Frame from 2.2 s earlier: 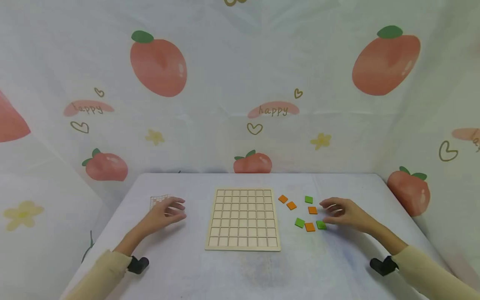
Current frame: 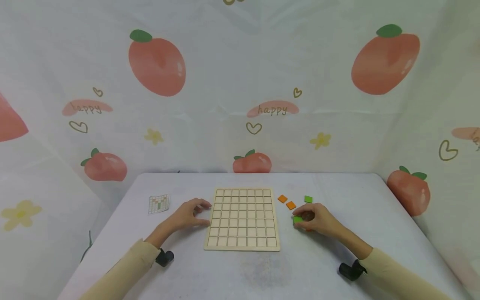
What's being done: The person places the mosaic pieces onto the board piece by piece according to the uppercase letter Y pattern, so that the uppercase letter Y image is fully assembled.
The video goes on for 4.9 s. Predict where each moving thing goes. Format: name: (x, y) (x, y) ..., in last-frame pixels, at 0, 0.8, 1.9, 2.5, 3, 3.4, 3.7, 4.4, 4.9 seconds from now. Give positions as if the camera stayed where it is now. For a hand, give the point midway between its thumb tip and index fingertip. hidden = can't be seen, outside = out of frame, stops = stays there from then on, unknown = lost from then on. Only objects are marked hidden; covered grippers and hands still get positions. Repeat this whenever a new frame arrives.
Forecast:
green square mosaic tile: (298, 220) (291, 215) (263, 219) (252, 221) (246, 222) (243, 224) (242, 225) (241, 229) (242, 229)
right hand: (294, 222) (288, 217) (259, 222) (248, 224) (241, 226) (238, 228) (237, 230) (235, 234) (235, 236)

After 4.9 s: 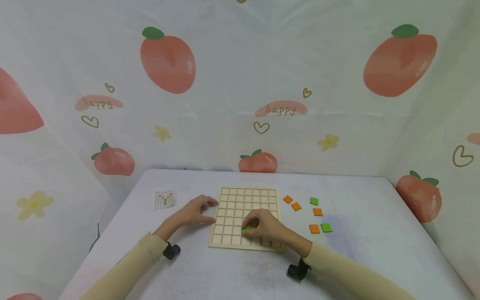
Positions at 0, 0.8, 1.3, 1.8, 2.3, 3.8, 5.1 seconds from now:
green square mosaic tile: (326, 227) (326, 227) (326, 227) (326, 227) hidden (325, 225) (323, 214)
right hand: (240, 234) (243, 234) (243, 234) (260, 227) (291, 221) (323, 225) (321, 218)

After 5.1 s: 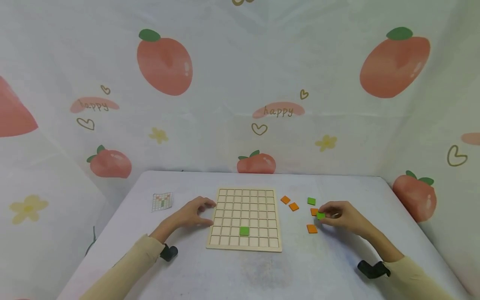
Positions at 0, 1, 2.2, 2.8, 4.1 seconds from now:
green square mosaic tile: (321, 216) (289, 216) (261, 217) (248, 218) (245, 222)
right hand: (320, 219) (287, 220) (258, 221) (244, 222) (240, 225)

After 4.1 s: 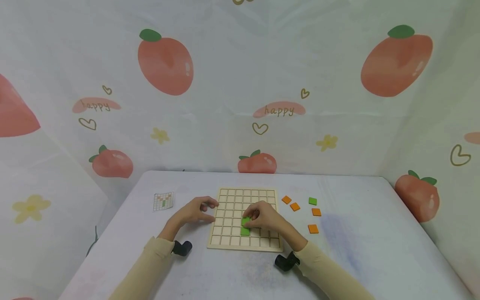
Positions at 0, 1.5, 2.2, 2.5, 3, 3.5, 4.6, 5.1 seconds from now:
right hand: (241, 225) (274, 219) (306, 219) (312, 214) (315, 205) (310, 203) stops

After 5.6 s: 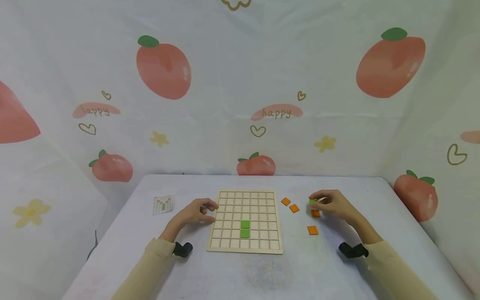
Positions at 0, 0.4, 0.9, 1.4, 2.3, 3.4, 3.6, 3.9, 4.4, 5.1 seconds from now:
green square mosaic tile: (313, 202) (305, 204) (289, 205) (273, 207) (254, 211) (246, 214) stops
right hand: (310, 204) (302, 207) (286, 207) (270, 211) (250, 215) (241, 218) (240, 218) (240, 218) (240, 219) (251, 210)

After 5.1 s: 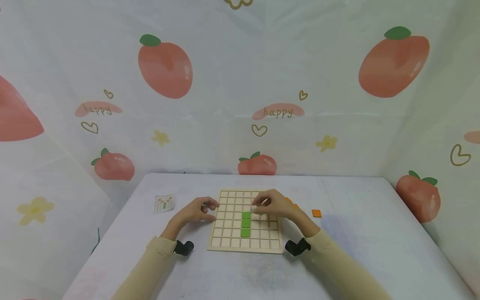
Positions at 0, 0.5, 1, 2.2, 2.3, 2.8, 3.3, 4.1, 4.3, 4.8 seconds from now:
orange square mosaic tile: (314, 230) (314, 230) (314, 230) (314, 230) (314, 230) (313, 229) (312, 227) (297, 217) (291, 215) (274, 208)
right hand: (251, 210) (273, 209) (298, 216) (314, 230) (313, 230) (311, 234) (310, 231) (295, 221) (289, 219) (271, 210)

